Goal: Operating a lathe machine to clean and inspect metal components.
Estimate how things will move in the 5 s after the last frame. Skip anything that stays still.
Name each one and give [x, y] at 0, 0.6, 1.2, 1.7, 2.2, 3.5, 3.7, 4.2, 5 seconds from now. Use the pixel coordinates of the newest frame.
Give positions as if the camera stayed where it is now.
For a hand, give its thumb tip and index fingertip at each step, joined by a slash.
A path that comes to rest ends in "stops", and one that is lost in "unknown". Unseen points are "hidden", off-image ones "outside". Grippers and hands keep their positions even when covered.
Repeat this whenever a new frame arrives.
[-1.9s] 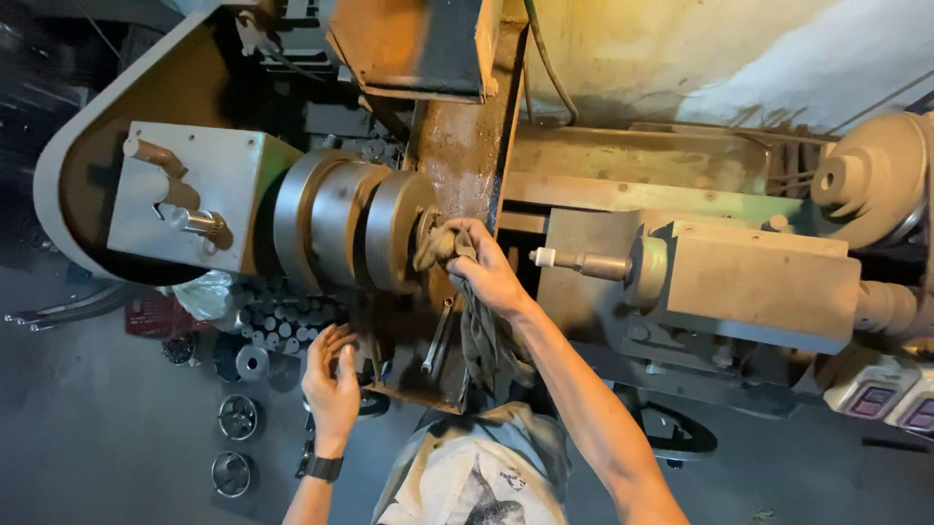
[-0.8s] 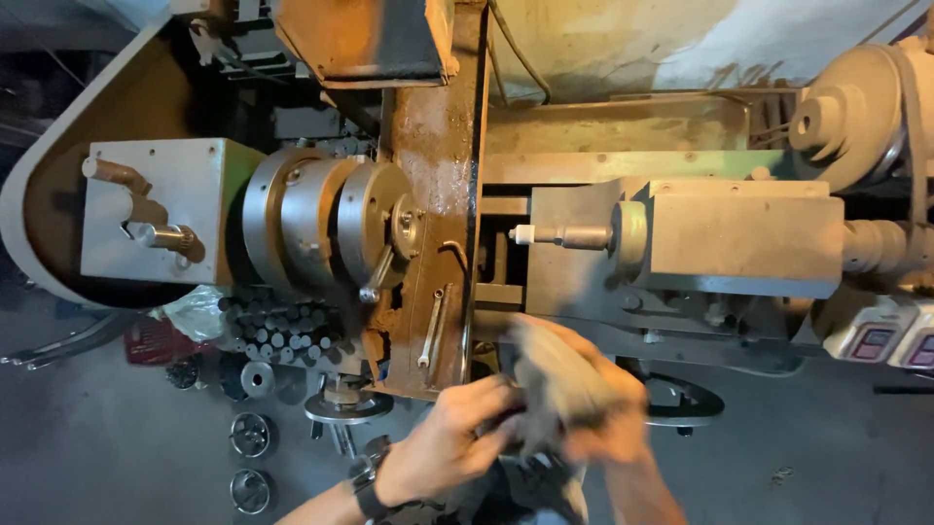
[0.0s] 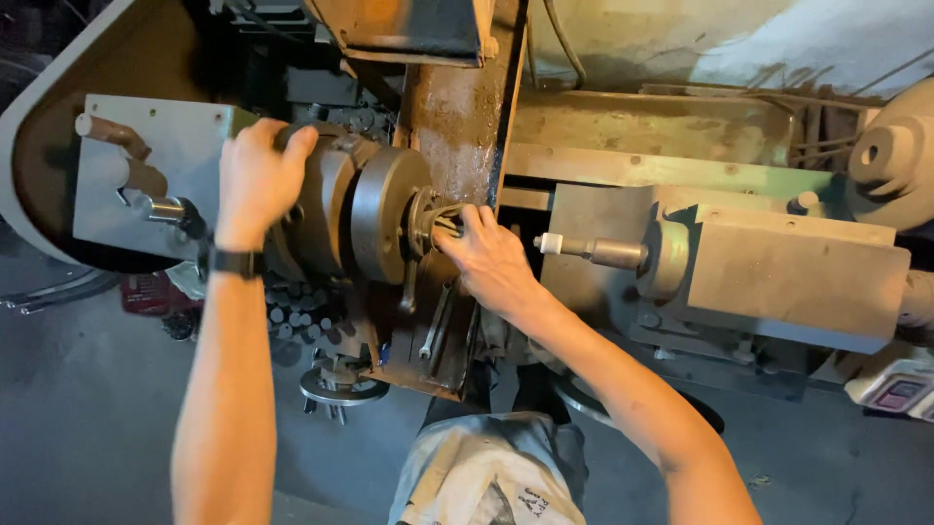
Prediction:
grey-brown cloth rag: [464, 255] [500, 311] [500, 488] [391, 467] hidden [171, 522] outside [302, 311] [318, 319]
shiny steel cylindrical plug: [161, 209] [161, 209] [161, 209] [161, 209] [141, 223] outside [332, 471] [505, 380] [539, 370]
left hand: [315, 140]/[287, 135] [350, 368]/[343, 344] [472, 516]/[465, 490] outside unknown
right hand: [463, 256]/[435, 229] [448, 263]/[428, 222] outside/[484, 505] [75, 476]/[96, 443] [132, 242]/[161, 216] outside [347, 493]/[338, 473] [517, 395]/[518, 372] [560, 379]/[540, 354]

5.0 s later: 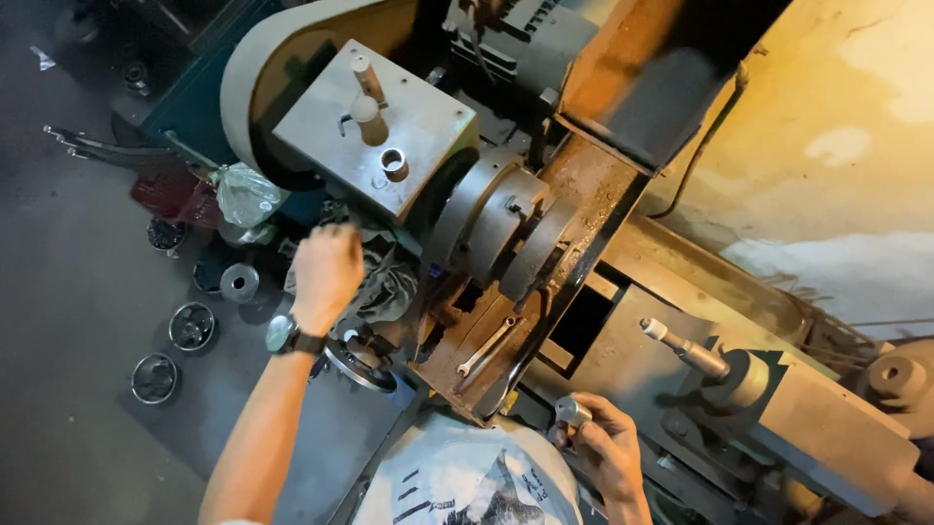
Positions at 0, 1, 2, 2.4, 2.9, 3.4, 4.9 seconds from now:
shiny steel cylindrical plug: [572, 413] [568, 354] [577, 266] [575, 262] [586, 273] stops
small steel gear ring: [394, 163] [554, 342] [563, 260] [564, 257] [573, 260] [573, 260] hidden
round lathe chuck: [504, 226] [504, 226] [514, 221] [516, 218] [517, 217] [524, 222] [517, 239]
left hand: [358, 258]/[356, 243] [537, 352]/[560, 323] [511, 182]/[517, 162] [509, 179]/[518, 158] [506, 187]/[510, 152] [502, 199]/[504, 161] [503, 205]/[503, 165]
right hand: [588, 427]/[573, 401] [555, 366]/[565, 342] [561, 277]/[575, 260] [559, 274]/[578, 256] [620, 244]/[597, 228] [628, 221]/[571, 211] [478, 420]/[520, 409]

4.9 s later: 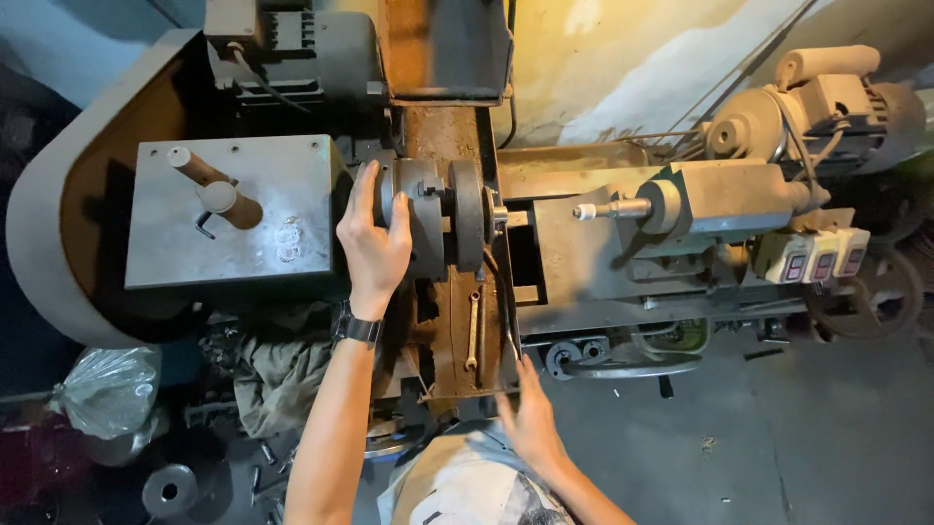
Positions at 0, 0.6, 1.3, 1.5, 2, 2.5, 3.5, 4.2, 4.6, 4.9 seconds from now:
shiny steel cylindrical plug: [501, 219] [501, 219] hidden hidden hidden hidden [259, 218] [320, 250] hidden hidden
round lathe chuck: [426, 219] [425, 211] [421, 196] stops
long steel chuck wrench: [512, 332] [498, 314] [466, 305] [458, 300] [460, 300] [485, 312] [492, 335] stops
green-grey hinged chuck guard: [445, 51] [445, 51] [445, 51] [445, 51] [445, 51] [445, 51] [445, 51] [430, 106] [421, 140] [412, 176]
left hand: [397, 196]/[372, 162] [400, 200]/[376, 167] [505, 205]/[507, 191] [495, 204]/[498, 192] [503, 195]/[498, 196] [516, 198]/[505, 194] [279, 218]/[260, 213] unknown
right hand: [499, 395]/[522, 358] [508, 334]/[500, 327] [472, 321]/[450, 306] [461, 312]/[446, 304] [459, 316]/[449, 307] [515, 348]/[485, 345] [555, 354]/[549, 334] unknown

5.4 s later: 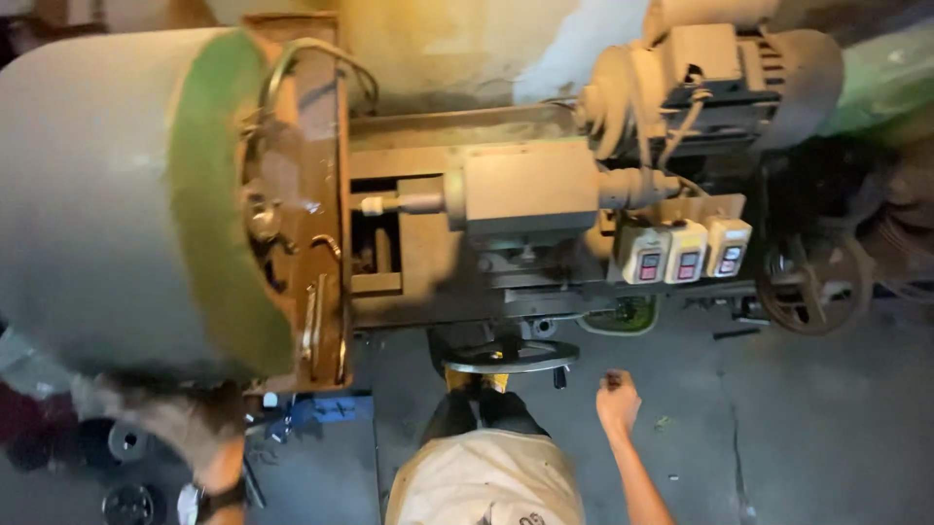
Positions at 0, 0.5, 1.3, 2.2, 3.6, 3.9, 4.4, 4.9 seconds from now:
green-grey hinged chuck guard: [139, 204] [174, 249] stops
metal feed handwheel: [509, 357] [510, 371] [519, 370] [537, 378] [587, 397] [587, 397] [540, 368] [545, 377]
grinding spindle carriage with motor: [530, 187] [519, 206] [481, 203] [417, 174] [455, 198] [455, 198] [429, 176] [435, 179]
left hand: [256, 446]/[154, 442] [460, 411]/[455, 374] [477, 406]/[472, 383] [511, 395]/[509, 375] [596, 284]/[580, 241] [535, 295]/[544, 263] [512, 275]/[521, 227] [510, 280]/[522, 225]
right hand: [595, 376]/[600, 373] [564, 384]/[558, 397] [570, 400]/[566, 405] [565, 369]/[569, 372] [654, 253]/[658, 242] [650, 314]/[648, 315] [575, 356]/[579, 353] [571, 365]/[585, 360]

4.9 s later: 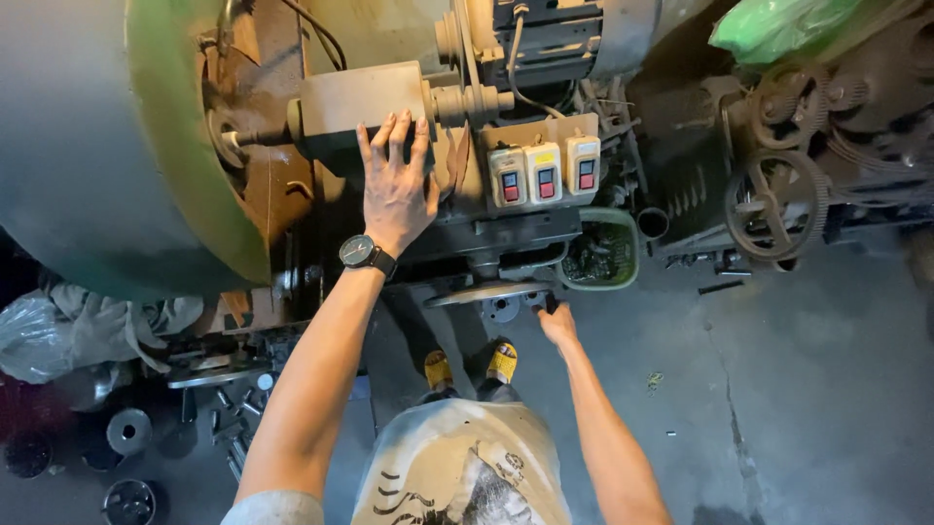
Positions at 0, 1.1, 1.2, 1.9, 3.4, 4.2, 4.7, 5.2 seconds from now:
left hand: [428, 182]/[422, 118] [431, 185]/[419, 125] [434, 186]/[422, 125] [424, 190]/[413, 134] [423, 191]/[410, 134] [426, 196]/[412, 134] [426, 191]/[416, 133] [433, 193]/[422, 133]
right hand: [536, 307]/[551, 303] [542, 313]/[542, 322] [542, 313]/[545, 319] [424, 330]/[427, 339] [456, 329]/[461, 338] [479, 329]/[481, 337] [454, 330]/[459, 333] [538, 318]/[544, 327]

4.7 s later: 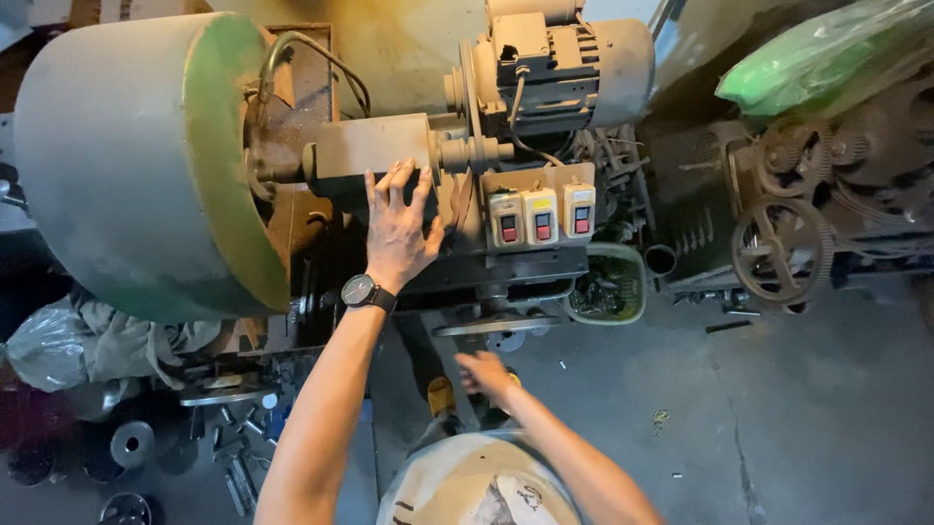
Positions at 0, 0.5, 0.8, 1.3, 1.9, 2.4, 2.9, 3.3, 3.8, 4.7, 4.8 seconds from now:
metal feed handwheel: [496, 324] [491, 326] [494, 329] [492, 328] [494, 328] [499, 330] [495, 329] [495, 330] [529, 316] [529, 316] [496, 315]
grinding spindle carriage with motor: [372, 152] [382, 151] [378, 153] [376, 151] [383, 154] [374, 155] [388, 156] [409, 154] [411, 140] stops
left hand: [436, 221]/[428, 167] [443, 222]/[434, 167] [438, 224]/[429, 171] [436, 224]/[427, 173] [446, 223]/[436, 171] [436, 224]/[428, 174] [449, 223]/[438, 171] [461, 224]/[451, 169] [536, 273]/[543, 226] [477, 234]/[466, 190] [437, 209]/[420, 162]
right hand: [459, 356]/[464, 359] [544, 346]/[550, 356] [472, 359]/[477, 367] [469, 361]/[474, 368] [541, 351]/[545, 357] [434, 363]/[440, 370] [551, 354]/[551, 361] [521, 357]/[531, 360] [590, 270]/[602, 247] [576, 314]/[588, 304] [539, 350]/[552, 347]

